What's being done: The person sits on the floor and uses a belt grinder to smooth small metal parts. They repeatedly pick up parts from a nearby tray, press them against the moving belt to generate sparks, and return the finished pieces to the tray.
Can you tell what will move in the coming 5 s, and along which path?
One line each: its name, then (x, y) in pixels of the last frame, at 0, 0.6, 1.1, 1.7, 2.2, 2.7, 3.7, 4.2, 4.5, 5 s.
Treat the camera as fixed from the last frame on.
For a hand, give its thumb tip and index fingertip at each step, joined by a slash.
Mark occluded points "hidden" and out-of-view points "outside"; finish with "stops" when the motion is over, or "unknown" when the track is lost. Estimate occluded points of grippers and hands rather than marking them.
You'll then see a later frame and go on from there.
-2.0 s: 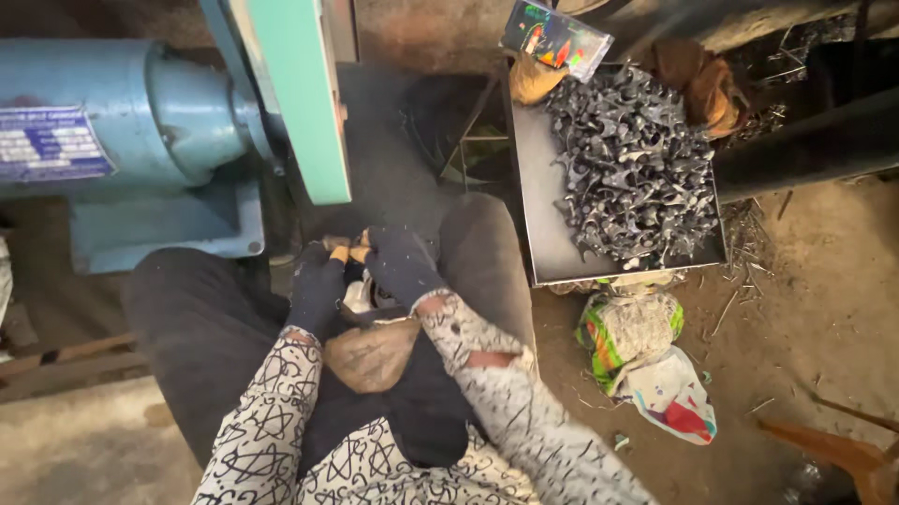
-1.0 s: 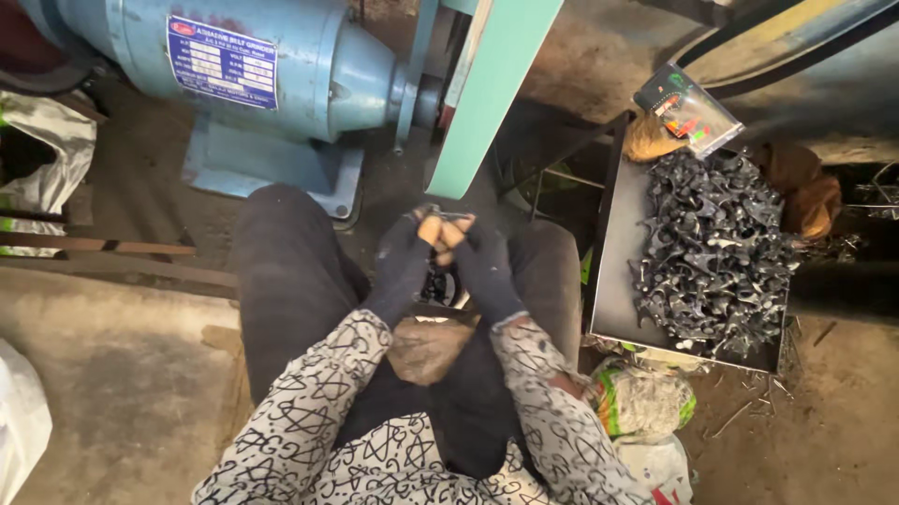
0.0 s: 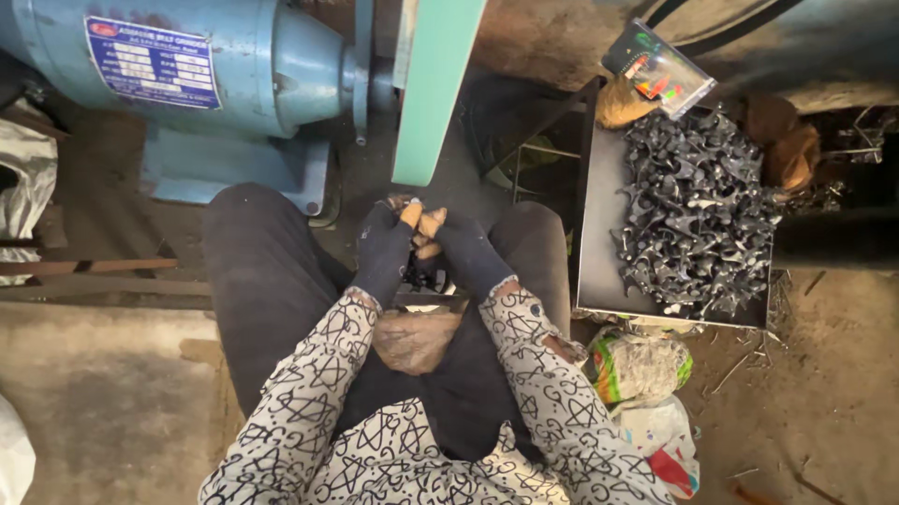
small dark forked metal part: (409, 208) (411, 193) (397, 191) (408, 195) (414, 215) (414, 195) hidden hidden hidden hidden
small dark forked metal part: hidden hidden hidden hidden hidden hidden hidden (391, 226) (411, 201) (434, 192)
left hand: (416, 205)/(419, 204) (412, 198)/(414, 203) (389, 202)/(393, 203) (400, 208)/(413, 198) (406, 220)/(415, 221) (398, 209)/(426, 205) (442, 253)/(427, 227) (382, 210)/(401, 212) (405, 208)/(417, 209) (438, 204)/(441, 203)
right hand: (423, 220)/(418, 225) (414, 209)/(413, 206) (400, 204)/(396, 203) (413, 213)/(397, 192) (402, 250)/(411, 207) (414, 208)/(407, 200) (608, 225)/(623, 207) (404, 246)/(406, 218) (419, 217)/(415, 217) (448, 183)/(448, 165)

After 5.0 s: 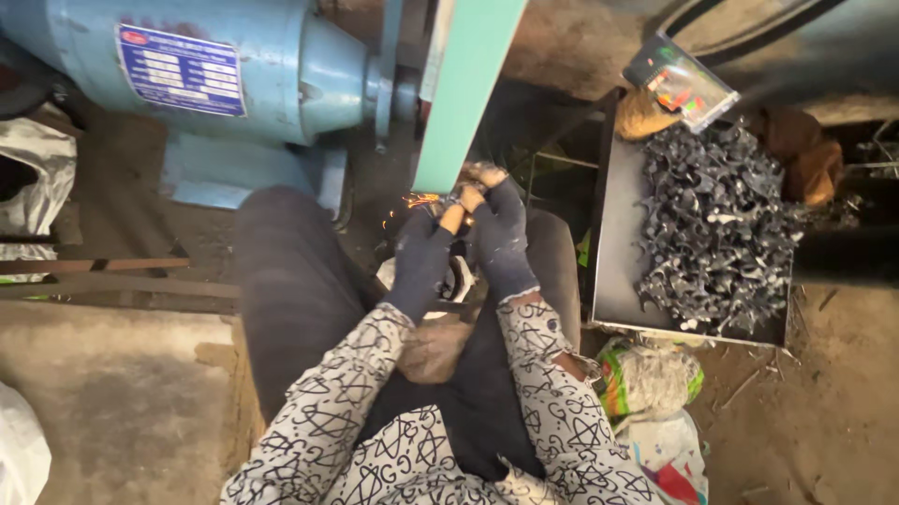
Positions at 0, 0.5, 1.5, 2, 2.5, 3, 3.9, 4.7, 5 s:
small dark forked metal part: (449, 201) (416, 202) (434, 207) (428, 200) (422, 203) (431, 217) (431, 208) (423, 202) hidden
left hand: (453, 213)/(456, 212) (411, 213)/(418, 202) (441, 207)/(447, 217) (429, 206)/(428, 213) (415, 206)/(417, 204) (428, 230)/(430, 227) (433, 201)/(457, 210) (421, 213)/(420, 212) (458, 266)/(447, 246)
right hand: (464, 192)/(465, 174) (426, 218)/(422, 216) (441, 220)/(434, 226) (429, 215)/(420, 209) (424, 217)/(417, 214) (428, 236)/(418, 217) (428, 228)/(421, 210) (434, 219)/(432, 211) (638, 147)/(659, 135)

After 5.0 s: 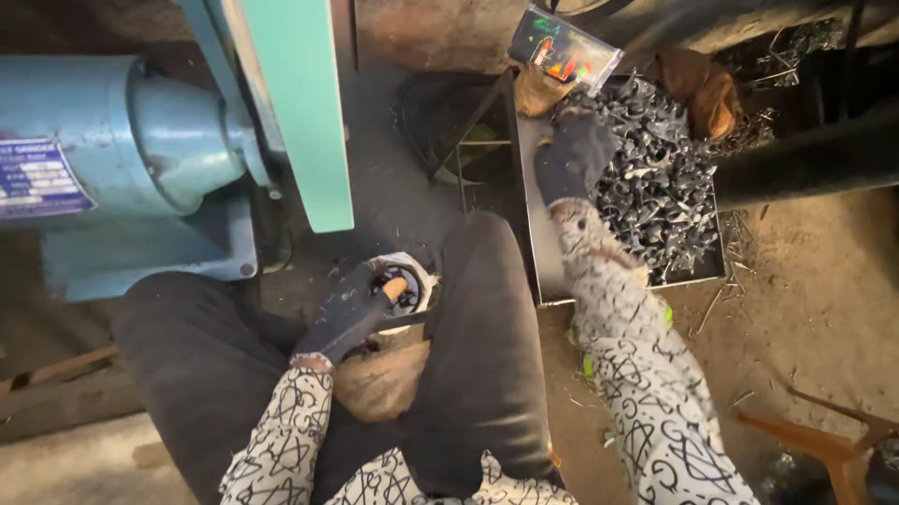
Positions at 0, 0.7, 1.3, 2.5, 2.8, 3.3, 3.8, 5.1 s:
small dark forked metal part: hidden hidden (414, 200) (369, 227) (337, 227) (344, 242) (363, 226) (354, 247)
left hand: (399, 285)/(386, 266) (392, 291)/(377, 283) (383, 244)/(393, 240) (373, 236)/(372, 239) (325, 241)/(333, 231) (336, 251)/(336, 233) (368, 235)/(377, 237) (353, 258)/(345, 255)
right hand: (546, 122)/(562, 106) (521, 106)/(533, 98) (436, 186)/(432, 180) (381, 215)/(379, 205) (348, 245)/(342, 242) (351, 251)/(352, 246) (376, 244)/(371, 249) (353, 277)/(345, 248)

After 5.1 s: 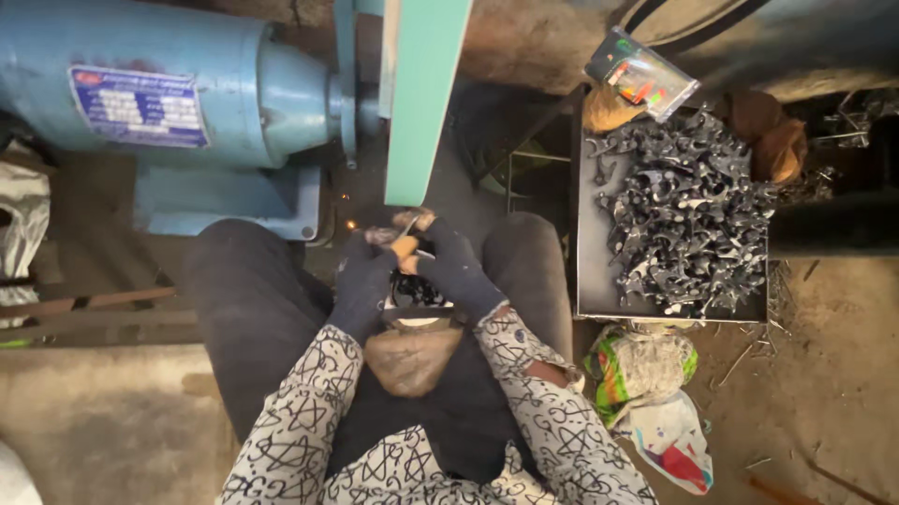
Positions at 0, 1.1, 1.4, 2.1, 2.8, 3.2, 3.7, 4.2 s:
small dark forked metal part: (407, 229) (412, 221) (409, 210) hidden hidden hidden hidden hidden
small dark forked metal part: hidden hidden hidden hidden (399, 250) (413, 207) (425, 213) (392, 206)
left hand: (405, 238)/(397, 235) (422, 198)/(442, 202) (397, 210)/(423, 214) (429, 254)/(414, 233) (403, 255)/(400, 246) (409, 216)/(417, 215) (424, 223)/(428, 219) (381, 205)/(383, 207)
right hand: (402, 256)/(399, 228) (407, 241)/(400, 231) (409, 218)/(403, 219) (512, 186)/(512, 174) (413, 248)/(420, 239) (421, 216)/(420, 217) (435, 210)/(431, 202) (390, 215)/(386, 215)

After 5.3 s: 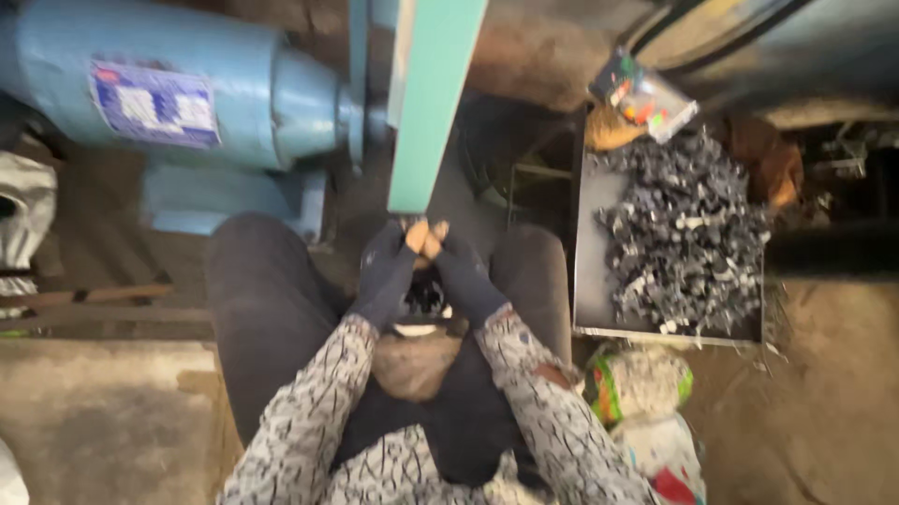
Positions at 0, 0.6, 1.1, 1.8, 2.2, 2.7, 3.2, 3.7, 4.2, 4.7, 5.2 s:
small dark forked metal part: (417, 223) (408, 220) (414, 236) (413, 245) (412, 222) (413, 219) hidden hidden hidden hidden hidden
left hand: (420, 224)/(427, 226) (402, 225)/(402, 225) (408, 255)/(402, 254) (396, 239)/(420, 246) (395, 232)/(420, 227) (406, 226)/(400, 226) (443, 276)/(441, 266) (351, 229)/(425, 216) (417, 303)/(446, 281) (453, 328)/(463, 309) (472, 331)/(492, 302)
right hand: (424, 234)/(416, 229) (411, 231)/(404, 232) (406, 272)/(399, 234) (398, 278)/(402, 233) (413, 233)/(404, 225) (416, 233)/(410, 222) (424, 299)/(453, 247) (401, 364)/(406, 313) (402, 385)/(409, 340) (451, 411)/(422, 386) (522, 424)/(434, 368)

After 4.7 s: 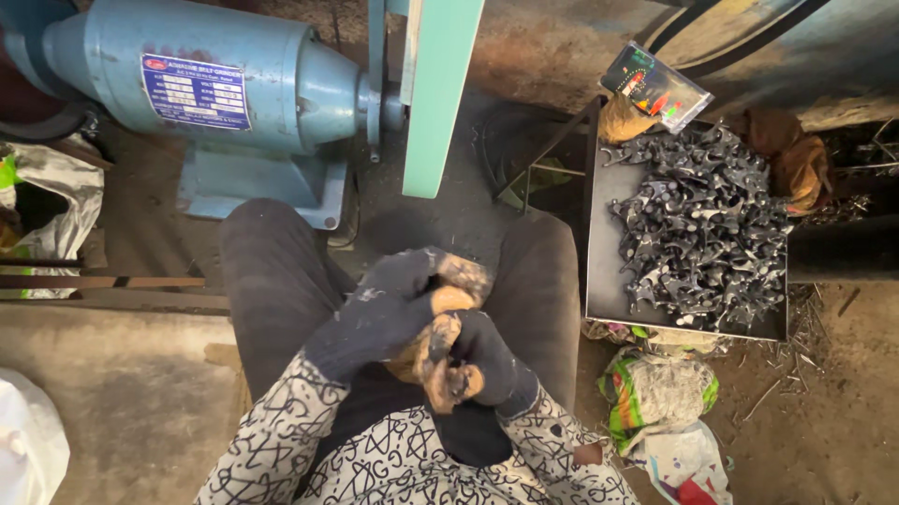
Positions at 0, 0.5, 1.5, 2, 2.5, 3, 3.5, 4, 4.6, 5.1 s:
small dark forked metal part: hidden hidden hidden hidden hidden (396, 228) (433, 219) (438, 207) (439, 218) (414, 205)
left hand: (461, 300)/(472, 285) (479, 302)/(500, 277) (484, 307)/(463, 262) (443, 317)/(441, 288) (458, 289)/(462, 267) (385, 221)/(396, 225) (424, 225)/(433, 224) (431, 215)/(433, 213) (424, 227)/(424, 219) (399, 203)/(399, 204)
right hand: (458, 381)/(432, 360) (526, 391)/(443, 340) (539, 327)/(472, 267) (541, 248)/(559, 221) (616, 186)/(625, 168) (405, 245)/(414, 226) (437, 228)/(428, 235) (445, 218)/(441, 212) (441, 225)/(436, 223) (407, 217)/(408, 209)

